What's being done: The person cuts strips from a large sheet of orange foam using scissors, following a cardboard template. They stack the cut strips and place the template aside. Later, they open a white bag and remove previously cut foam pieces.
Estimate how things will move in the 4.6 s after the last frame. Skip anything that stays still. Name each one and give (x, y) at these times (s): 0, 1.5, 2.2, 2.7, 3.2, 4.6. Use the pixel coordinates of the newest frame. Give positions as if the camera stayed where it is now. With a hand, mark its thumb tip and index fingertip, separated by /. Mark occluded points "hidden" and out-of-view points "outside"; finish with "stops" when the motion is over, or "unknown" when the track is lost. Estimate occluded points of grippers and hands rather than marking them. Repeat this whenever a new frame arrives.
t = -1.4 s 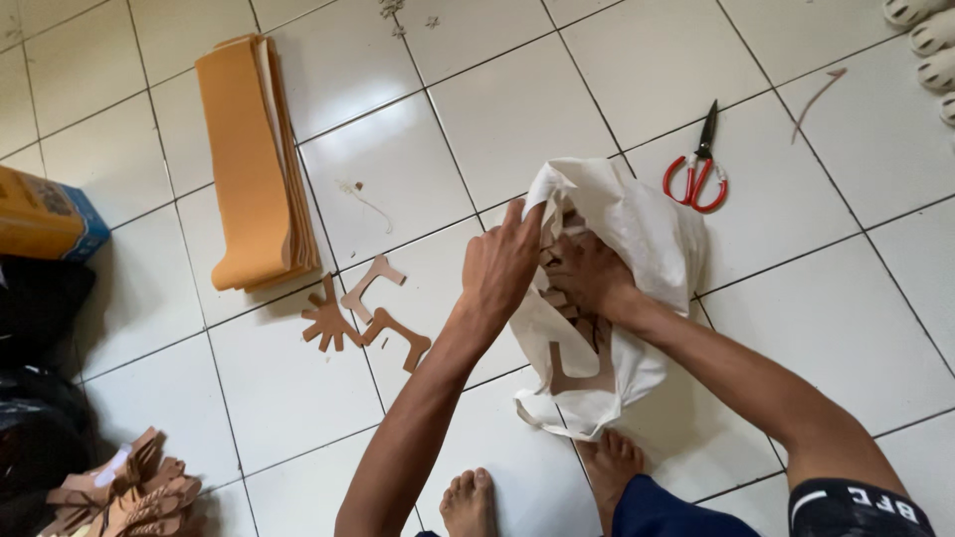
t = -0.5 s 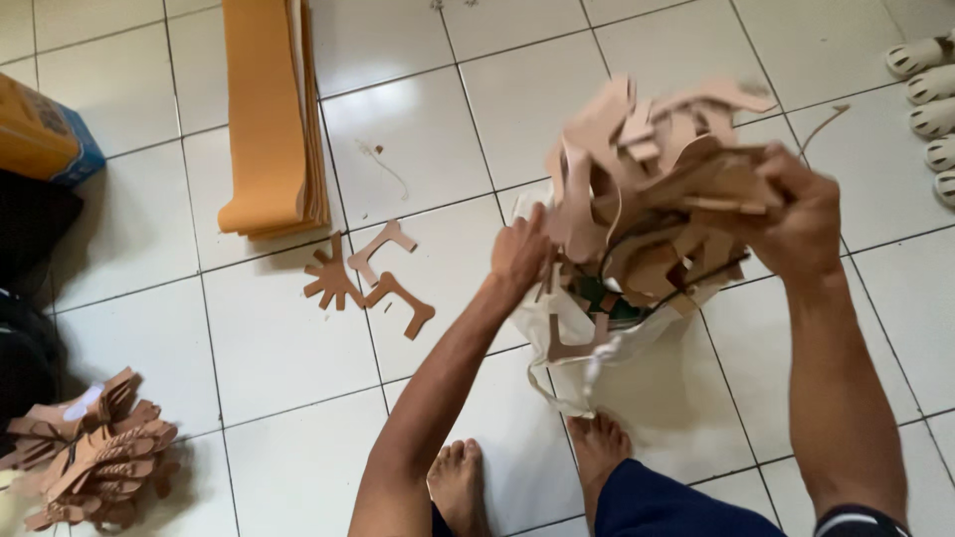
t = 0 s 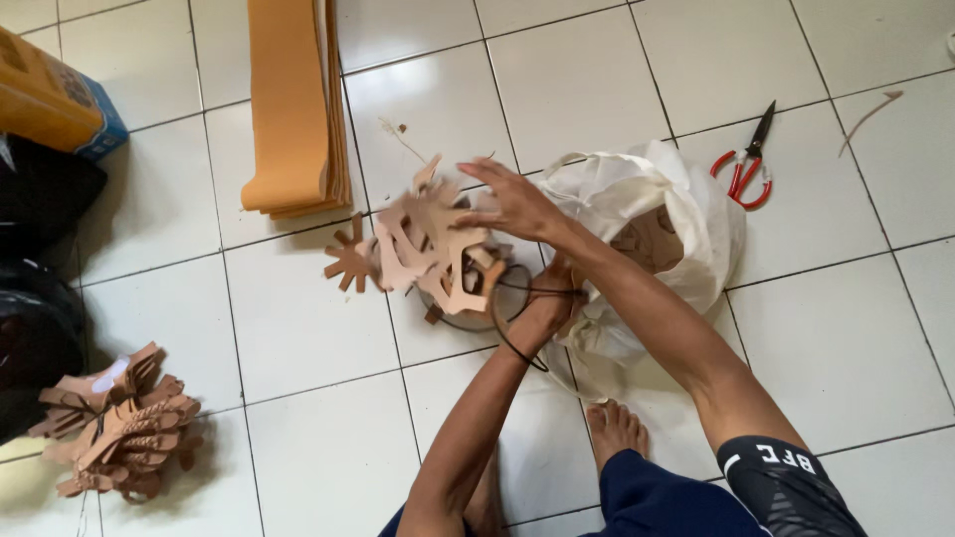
white cloth bag: (642, 254) (657, 239) (615, 258) (614, 262) (611, 259) (651, 260)
black cord loop: (515, 313) (613, 236) (604, 355) (657, 332) stops
left hand: (582, 292)/(579, 260) (560, 339)/(549, 276) (569, 411)/(577, 397) (561, 325)/(555, 279) (534, 302)/(531, 298) (581, 198)/(573, 186)
right hand: (459, 215)/(463, 164) (596, 313)/(588, 254) (607, 301)/(618, 294) (582, 322)/(578, 307) (575, 360)/(570, 330) (585, 266)/(587, 241)

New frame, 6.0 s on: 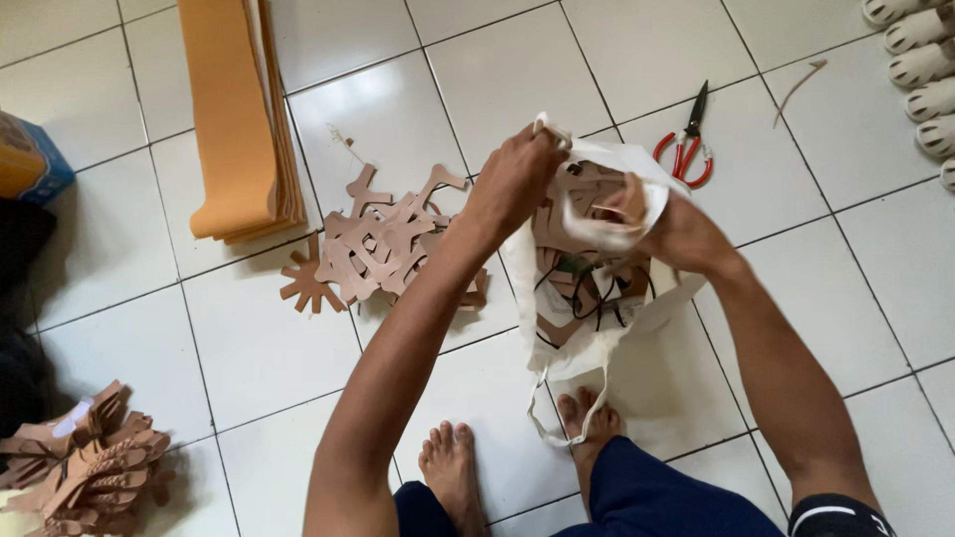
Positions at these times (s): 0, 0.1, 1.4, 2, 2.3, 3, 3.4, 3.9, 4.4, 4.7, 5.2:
white cloth bag: (604, 254) (584, 259) (617, 254) (620, 276) (621, 279) (606, 297) (616, 237) (619, 285) (609, 263) (612, 254) (600, 249)
bunch of tan foam cutouts: (622, 206) (637, 206) (377, 269) (377, 269) (377, 269) hidden hidden hidden hidden hidden hidden
bunch of tan foam cutouts: hidden hidden hidden hidden hidden (674, 223) (466, 116) (426, 224) hidden hidden hidden
left hand: (564, 156)/(554, 157) (561, 150)/(561, 150) (593, 160)/(581, 150) (611, 179)/(592, 176) (600, 185)/(585, 186) (595, 164)/(583, 156) (620, 249)/(607, 208) (565, 219)/(559, 212) (557, 315)/(549, 298) (507, 215)/(510, 190) (545, 332)/(493, 276)
right hand: (605, 232)/(599, 197) (616, 207)/(605, 170) (579, 233)/(580, 226) (599, 249)/(598, 241) (585, 256)/(583, 246) (680, 214)/(679, 194) (454, 103)/(470, 79) (625, 252)/(621, 249) (624, 252)/(639, 228) (593, 230)/(599, 206) (567, 272)/(566, 247)

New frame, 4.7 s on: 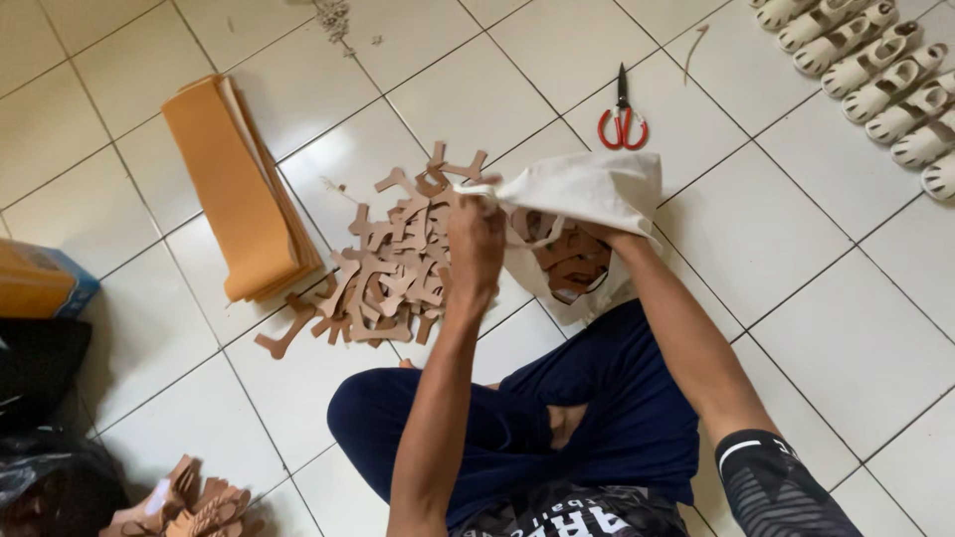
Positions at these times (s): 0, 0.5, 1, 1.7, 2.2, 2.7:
bunch of tan foam cutouts: hidden hidden hidden hidden (603, 260) (413, 288)
left hand: (495, 208)/(491, 188) (553, 301)/(495, 267) (577, 274)/(571, 265) (532, 238)/(524, 232) (547, 260)/(538, 235) (355, 276)/(376, 271)
right hand: (567, 208)/(565, 187) (555, 250)/(548, 229) (593, 209)/(595, 208) (564, 219)/(573, 207) (594, 248)/(599, 233) (393, 266)/(398, 277)

